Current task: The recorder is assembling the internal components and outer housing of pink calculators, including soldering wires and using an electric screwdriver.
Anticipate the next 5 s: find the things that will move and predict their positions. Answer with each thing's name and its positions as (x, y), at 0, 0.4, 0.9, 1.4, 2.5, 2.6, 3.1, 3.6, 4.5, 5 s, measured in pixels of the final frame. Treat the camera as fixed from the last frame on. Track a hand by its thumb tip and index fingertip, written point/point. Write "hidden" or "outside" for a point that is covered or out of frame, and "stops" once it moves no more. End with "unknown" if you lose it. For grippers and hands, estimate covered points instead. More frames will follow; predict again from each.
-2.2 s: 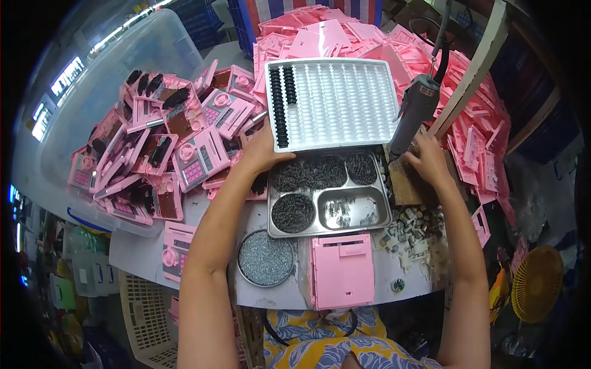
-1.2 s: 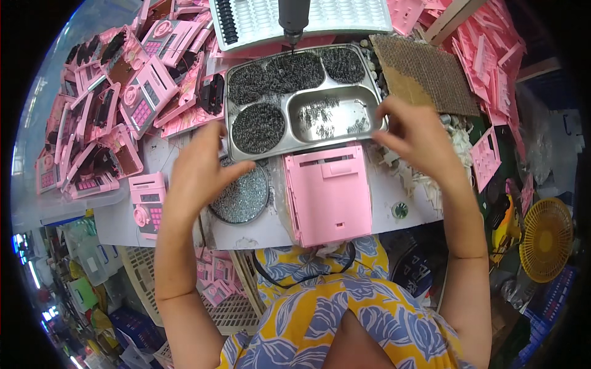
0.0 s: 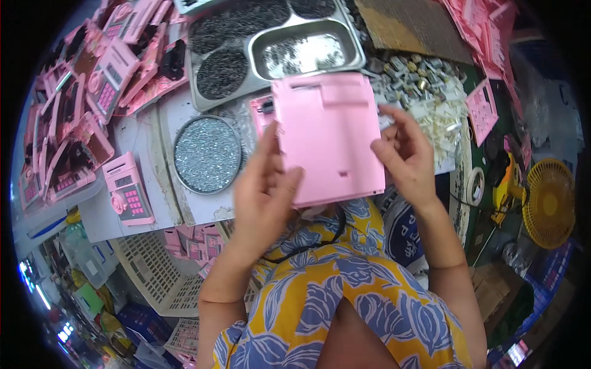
pink back cover: (328, 138) (306, 113) (307, 139) stops
grey electric screwdriver: hidden hidden hidden hidden (462, 79) (462, 74) (488, 153) (468, 118) (475, 204) (464, 229)
left hand: (298, 167)/(273, 124) (254, 140)/(234, 105) (278, 167)/(256, 129) (277, 182)/(263, 154) (250, 161)/(243, 158) (227, 155)/(223, 154) (291, 188)/(276, 182) (216, 164)/(210, 157) (324, 189)/(318, 183) (323, 190)/(320, 182)
right hand: (372, 142)/(379, 105) (363, 127)/(364, 80) (356, 166)/(351, 128) (346, 161)/(333, 129) (327, 122)/(304, 63) (345, 124)/(320, 70) (336, 240)/(342, 148) (351, 146)/(360, 108) (369, 220)/(385, 197) (355, 216)/(377, 198)

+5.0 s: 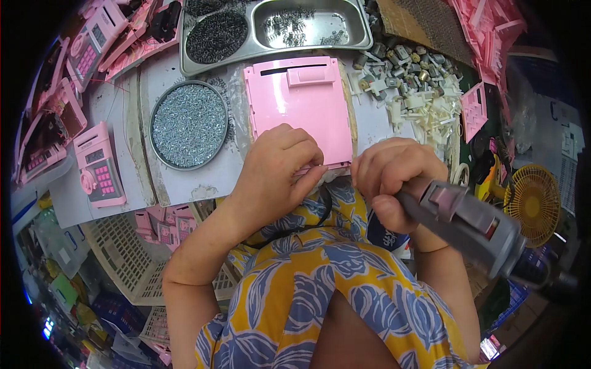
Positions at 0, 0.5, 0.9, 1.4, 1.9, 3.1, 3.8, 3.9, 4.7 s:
grey electric screwdriver: (454, 221) (498, 203) (501, 164) (473, 109) (514, 125) (459, 10) outside outside outside
left hand: (316, 171)/(314, 161) (329, 177)/(329, 170) (196, 131)/(189, 124) (186, 108)/(175, 120) (321, 143)/(317, 141) (300, 117)/(293, 116) (269, 125)/(262, 121) (263, 127)/(254, 121) (225, 114)/(218, 112)
right hand: (372, 197)/(392, 179) (463, 219)/(446, 173) (472, 167)/(461, 131) (402, 95)/(408, 90) (541, 163)/(495, 104) (382, 5)/(379, 2) (357, 36)/(310, 17) (260, 29)/(256, 23) outside

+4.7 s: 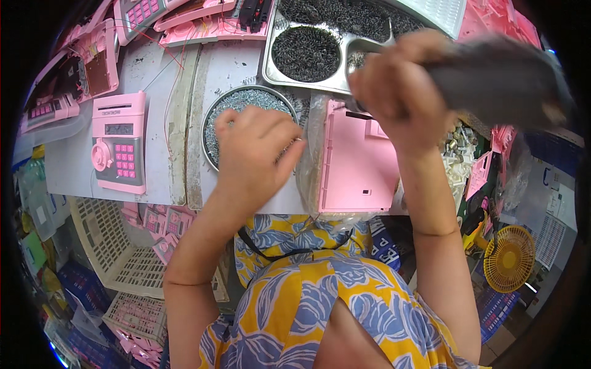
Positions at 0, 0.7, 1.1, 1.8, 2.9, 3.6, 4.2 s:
pink back cover: (360, 159) (360, 159) (360, 159) (360, 159) (180, 230) hidden hidden
grey electric screwdriver: (485, 81) (470, 147) (493, 151) (474, 231) (508, 244) (506, 160) hidden
pink keypad front panel: (119, 143) (119, 143) (119, 143) (119, 143) (119, 143) (105, 129) (347, 174)
left hand: (298, 138)/(294, 134) (270, 143)/(263, 137) (307, 160)/(299, 157) (320, 195)/(334, 181) (162, 259)/(150, 243) (115, 148)/(92, 135) (299, 183)/(281, 133)
right hand: (407, 68)/(403, 65) (383, 157)/(389, 134) (425, 182)/(409, 140) (432, 286)/(424, 229) (523, 289)/(527, 263) (501, 216)/(531, 139) (382, 198)/(356, 157)

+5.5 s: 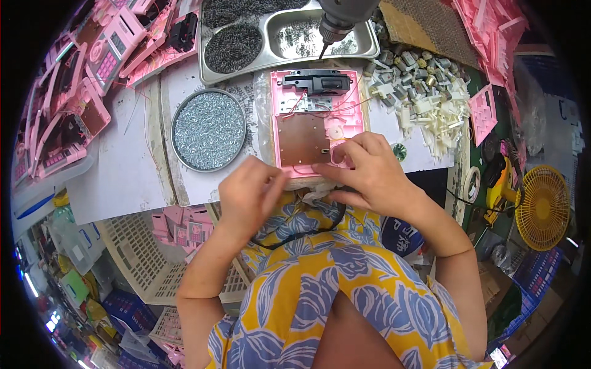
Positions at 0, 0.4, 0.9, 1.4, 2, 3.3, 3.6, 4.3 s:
white plastic latch: hidden hidden hidden hidden hidden (420, 108) (429, 106) (347, 140)
left hand: (285, 180)/(280, 174) (296, 218)/(296, 209) (289, 186)/(288, 175) (295, 187)/(294, 177) (288, 183)/(288, 172) (333, 52)/(329, 43) (327, 33)/(324, 25) (314, 126)/(315, 124)
right hand: (336, 194)/(326, 167) (295, 189)/(297, 177) (297, 68)/(299, 61) outside (355, 158)/(355, 145) (419, 119)/(422, 105) (425, 117)/(431, 101) (364, 158)/(367, 139)

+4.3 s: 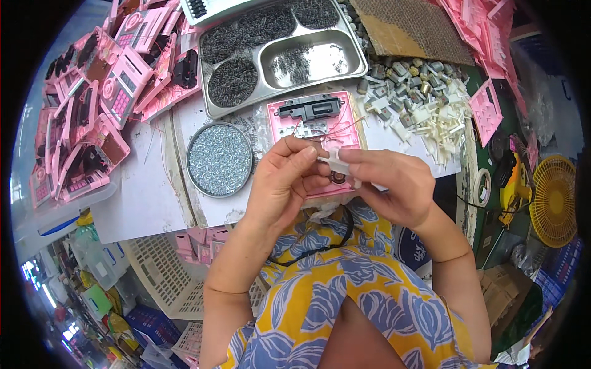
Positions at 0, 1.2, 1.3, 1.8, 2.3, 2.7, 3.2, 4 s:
white plastic latch: (336, 163) (346, 153) stops
small silver motor: hidden hidden hidden hidden (387, 117) (411, 146) (457, 136) (400, 162)
left hand: (308, 152)/(310, 149) (335, 198)/(333, 166) (336, 198)/(335, 166) (327, 199)/(333, 165) (350, 148)/(350, 128) (408, 140)/(408, 137) (374, 22)/(365, 16) (330, 184)/(336, 174)
right hand: (358, 177)/(355, 161) (360, 160)/(360, 145) (358, 162)/(358, 146) (387, 100)/(390, 91) (382, 121)/(389, 107) (417, 155)/(421, 146) (464, 149)/(458, 133) (407, 170)/(400, 148)

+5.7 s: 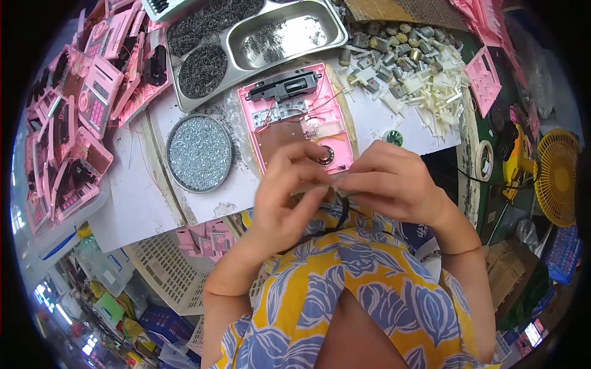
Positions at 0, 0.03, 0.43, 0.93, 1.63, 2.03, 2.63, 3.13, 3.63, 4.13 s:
small silver motor: (339, 183) (342, 182) (375, 147) (324, 102) hidden hidden (323, 102) stops
black soldering iron: hidden hidden hidden hidden hidden hidden hidden hidden (543, 180) (365, 87)
left hand: (318, 181)/(320, 171) (316, 176)/(318, 165) (324, 114)/(320, 105) (281, 136)/(276, 130) (292, 107)/(292, 98) (261, 119)/(256, 101) (313, 134)/(313, 132) (290, 123)/(290, 113) (289, 116)/(289, 113) (305, 111)/(309, 108)
right hand: (356, 192)/(349, 177) (359, 189)/(352, 176) (381, 152)/(385, 142) (336, 111)/(333, 93) (302, 116)/(305, 108) (316, 117)/(319, 111) (340, 144)/(340, 136) (515, 135)/(513, 128) (542, 198)/(544, 185) (336, 117)/(343, 67)

